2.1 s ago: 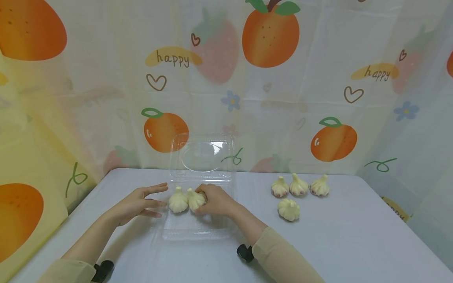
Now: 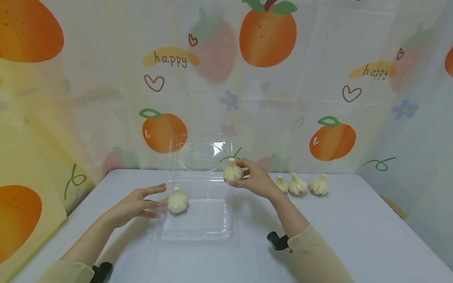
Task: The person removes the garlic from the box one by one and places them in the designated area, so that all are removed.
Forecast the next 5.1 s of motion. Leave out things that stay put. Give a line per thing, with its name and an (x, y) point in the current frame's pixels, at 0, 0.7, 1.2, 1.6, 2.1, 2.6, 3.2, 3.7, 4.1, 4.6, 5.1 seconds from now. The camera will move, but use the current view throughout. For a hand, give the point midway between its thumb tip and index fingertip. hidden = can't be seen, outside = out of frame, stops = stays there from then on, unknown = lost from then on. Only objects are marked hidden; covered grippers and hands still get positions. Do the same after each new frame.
garlic bulb with purple base: (233, 171) (252, 168) (264, 167) (275, 168) (283, 171) (293, 175) (304, 184) (308, 192) (309, 198) (309, 202) (309, 205)
right hand: (227, 173) (247, 169) (259, 168) (269, 170) (278, 171) (287, 175) (299, 184) (301, 193) (302, 199) (303, 202) (304, 205)

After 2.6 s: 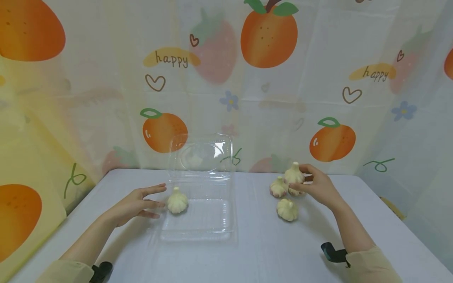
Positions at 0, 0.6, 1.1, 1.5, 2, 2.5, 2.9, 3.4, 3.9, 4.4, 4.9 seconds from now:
garlic bulb with purple base: (294, 175) (304, 184) (308, 192) (309, 199) (309, 202) stops
right hand: (287, 176) (299, 184) (301, 194) (301, 199) (303, 202) (304, 205) (303, 205) (303, 205) (302, 195) (298, 177) (282, 174)

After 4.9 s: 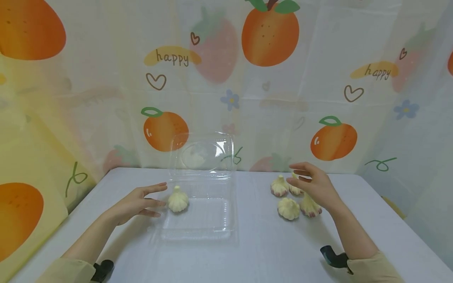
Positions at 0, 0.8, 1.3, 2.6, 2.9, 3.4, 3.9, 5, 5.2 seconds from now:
right hand: (283, 173) (231, 172) (204, 174) (171, 180) (173, 185) (173, 190) (172, 198) (173, 205) (173, 205)

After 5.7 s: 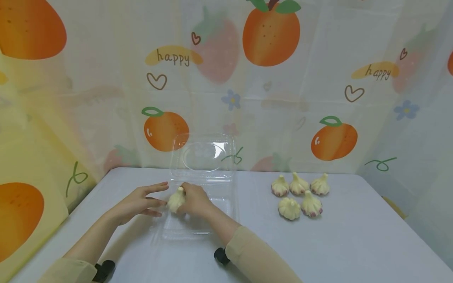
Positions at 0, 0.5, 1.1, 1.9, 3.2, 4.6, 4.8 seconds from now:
pale garlic bulb: (177, 200) (179, 196) (190, 193) (208, 185) (259, 166) (314, 176) (319, 180)
right hand: (175, 202) (177, 198) (188, 194) (204, 187) (253, 167) (305, 176) (310, 180)

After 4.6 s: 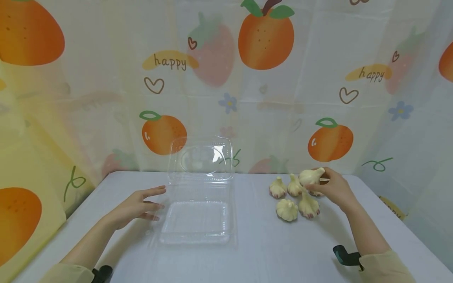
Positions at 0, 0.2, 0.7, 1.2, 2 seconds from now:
pale garlic bulb: (311, 177) (315, 181) (327, 189) (331, 196) hidden
right hand: (302, 178) (307, 181) (321, 190) (326, 196) unknown

